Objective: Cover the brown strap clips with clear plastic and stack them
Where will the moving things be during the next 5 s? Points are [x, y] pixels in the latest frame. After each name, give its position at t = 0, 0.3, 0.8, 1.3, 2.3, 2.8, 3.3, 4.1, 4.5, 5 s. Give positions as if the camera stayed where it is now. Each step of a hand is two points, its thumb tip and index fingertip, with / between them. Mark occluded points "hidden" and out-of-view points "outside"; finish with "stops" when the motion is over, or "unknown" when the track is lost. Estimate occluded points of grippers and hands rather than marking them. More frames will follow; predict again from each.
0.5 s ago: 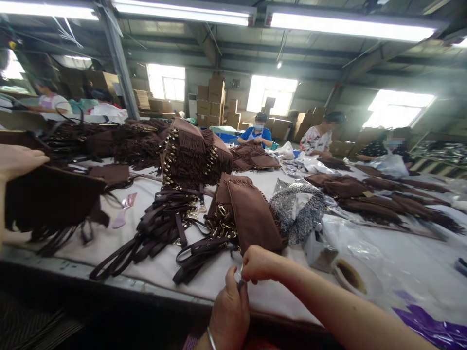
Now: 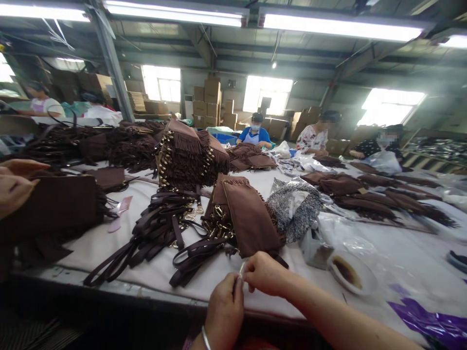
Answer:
brown strap with metal clip: [240, 278] [244, 281] [245, 297] [243, 301] [260, 303] [261, 302] [258, 298] [253, 302] [256, 293] [257, 291]
clear plastic piece: [242, 271] [246, 271] [250, 276] [246, 277] [250, 275] [250, 275] [250, 273] [248, 272] [249, 269] [249, 268]
left hand: [240, 280]/[246, 289] [244, 279]/[248, 289] [249, 284]/[250, 292] [246, 287]/[248, 300] unknown
right hand: [251, 279]/[247, 289] [258, 283]/[250, 273] [255, 287]/[255, 275] [251, 287]/[250, 267] [256, 287]/[254, 290] [256, 286]/[256, 292] [253, 273]/[250, 288] [253, 289]/[253, 302] [252, 294]/[262, 303] [252, 291]/[260, 303]

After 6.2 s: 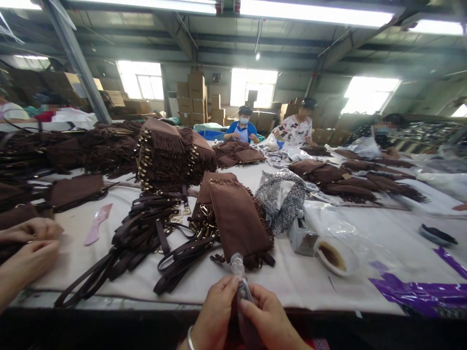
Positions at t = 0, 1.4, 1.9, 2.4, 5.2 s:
brown strap with metal clip: [243, 290] [242, 292] [261, 286] hidden hidden
left hand: [240, 275]/[244, 285] [246, 271]/[247, 284] [227, 268]/[230, 255] [242, 265]/[245, 270] unknown
right hand: [238, 300]/[237, 299] [238, 315]/[236, 326] [272, 292]/[269, 284] [238, 291]/[236, 299] [336, 225]/[336, 221]

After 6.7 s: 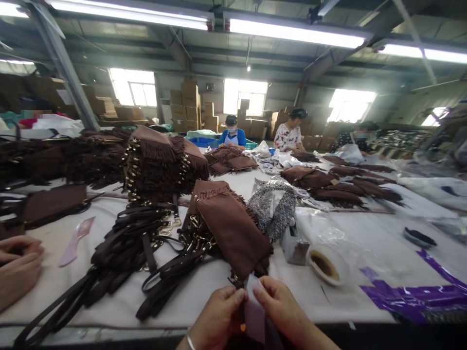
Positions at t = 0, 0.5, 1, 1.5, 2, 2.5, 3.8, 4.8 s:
clear plastic piece: [253, 306] [257, 311] [254, 338] [256, 345] [251, 343] [231, 319] [225, 300] [224, 285]
left hand: [246, 291]/[247, 301] [240, 285]/[243, 294] [244, 281]/[249, 288] [245, 280]/[250, 288] [244, 284]/[248, 290] [233, 298]/[234, 312] [232, 276]/[231, 291] [224, 285]/[228, 287]
right hand: [253, 289]/[256, 299] [256, 297]/[261, 309] [252, 323]/[251, 330] [256, 331]/[253, 338] [248, 315]/[248, 323] [236, 289]/[236, 293] [239, 289]/[234, 284] [229, 281]/[224, 281]

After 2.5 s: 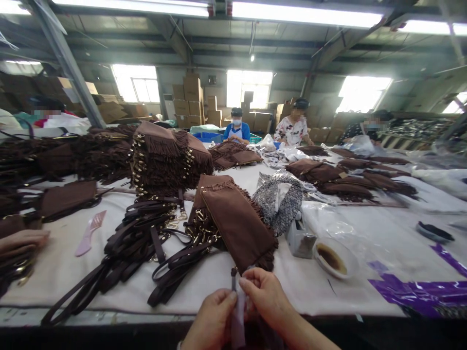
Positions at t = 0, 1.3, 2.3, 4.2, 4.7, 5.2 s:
clear plastic piece: [238, 307] [231, 289] [231, 275] hidden hidden [236, 278]
left hand: [240, 288]/[240, 301] [238, 267]/[237, 281] [230, 275]/[234, 277] unknown
right hand: [242, 280]/[242, 284] [245, 279]/[240, 275] [235, 272]/[230, 271] [311, 226]/[309, 233] [315, 239]/[312, 243] [313, 250]/[311, 257]

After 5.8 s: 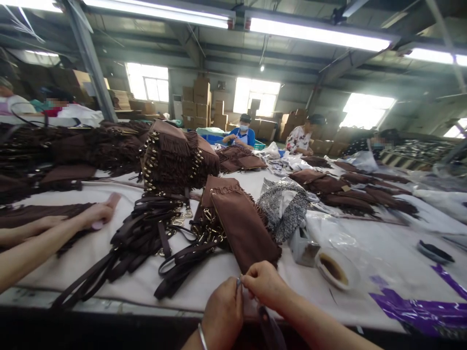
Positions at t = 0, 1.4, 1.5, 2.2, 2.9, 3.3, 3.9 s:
brown fringed bag: [242, 226] [244, 230] [245, 230] [244, 233] [239, 236] [238, 236] [241, 240]
clear plastic piece: [239, 285] [242, 291] [241, 292] [236, 293] [234, 302] [229, 309] [237, 347]
left hand: [240, 286]/[244, 297] [243, 284]/[240, 299] [243, 286]/[241, 298] [234, 287]/[236, 308] [236, 298]/[237, 324] [233, 294]/[236, 316] [247, 312]/[248, 337]
right hand: [246, 279]/[246, 293] [249, 294]/[248, 292] [248, 295]/[248, 293] [247, 296]/[246, 314] [239, 295]/[245, 321] [236, 295]/[229, 314] [243, 297]/[240, 310]

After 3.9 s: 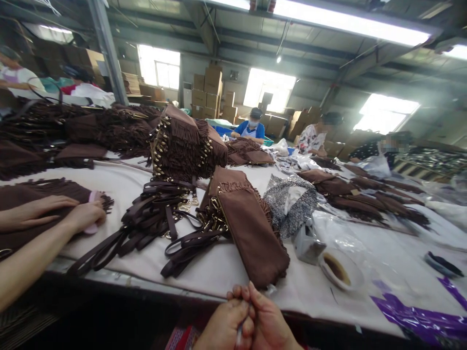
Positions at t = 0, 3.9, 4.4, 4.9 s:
brown fringed bag: [250, 229] [248, 209] [245, 216] [251, 215]
left hand: [251, 298]/[250, 322] [226, 209]/[225, 204] [228, 209]/[231, 217] [232, 244]/[234, 246]

